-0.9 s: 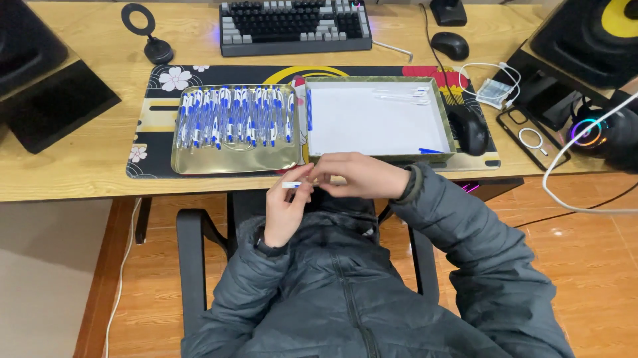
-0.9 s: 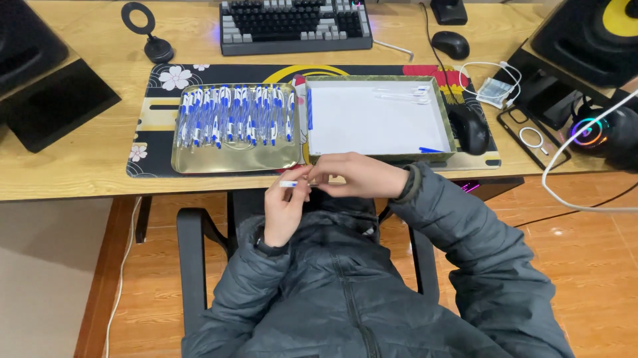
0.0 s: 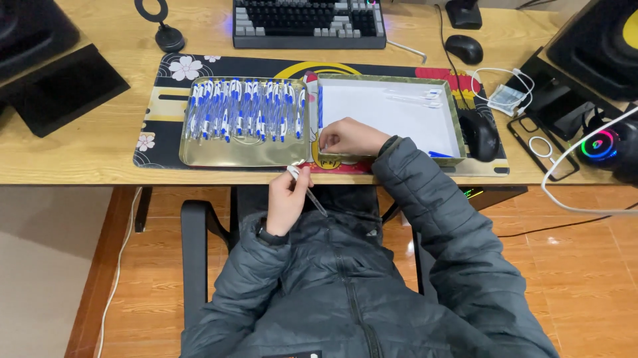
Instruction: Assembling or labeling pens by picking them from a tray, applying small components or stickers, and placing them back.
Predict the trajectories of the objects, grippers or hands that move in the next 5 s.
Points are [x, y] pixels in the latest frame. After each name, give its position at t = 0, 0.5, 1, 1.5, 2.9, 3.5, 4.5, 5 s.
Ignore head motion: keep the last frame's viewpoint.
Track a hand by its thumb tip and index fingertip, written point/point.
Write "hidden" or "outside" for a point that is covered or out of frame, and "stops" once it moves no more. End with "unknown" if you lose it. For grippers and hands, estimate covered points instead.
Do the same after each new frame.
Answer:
clear pen barrel with white and blue clip: [307, 191] [308, 192] [302, 192] [303, 192] [312, 171] [309, 168] stops
tiny metal pen spring: hidden hidden [335, 130] [324, 135] [331, 155] [324, 157] hidden hidden
left hand: [307, 167]/[311, 186] [309, 169]/[311, 188] [307, 165]/[309, 192] [311, 167]/[311, 198] [320, 175]/[321, 164] [315, 173]/[317, 161] stops
right hand: [324, 153]/[322, 149] [334, 145]/[328, 139] [338, 132]/[339, 130] [328, 132]/[328, 130] [333, 155]/[327, 150] [329, 156]/[322, 153] [331, 121]/[326, 114] [332, 117]/[324, 112]

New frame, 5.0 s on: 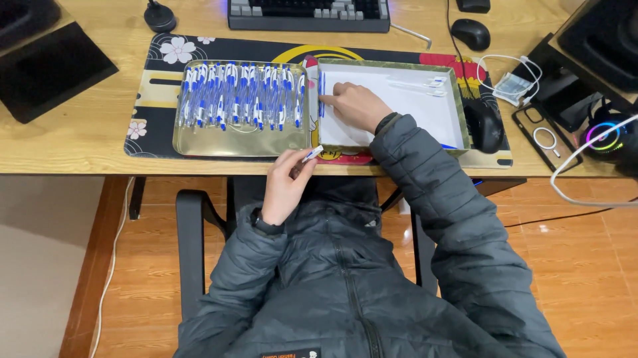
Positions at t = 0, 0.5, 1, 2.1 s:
blue ink refill: hidden [325, 95] [326, 96] [373, 119]
right hand: [334, 105]/[325, 100] [336, 106]/[328, 100] [337, 106]/[332, 103] [372, 123]/[371, 107]

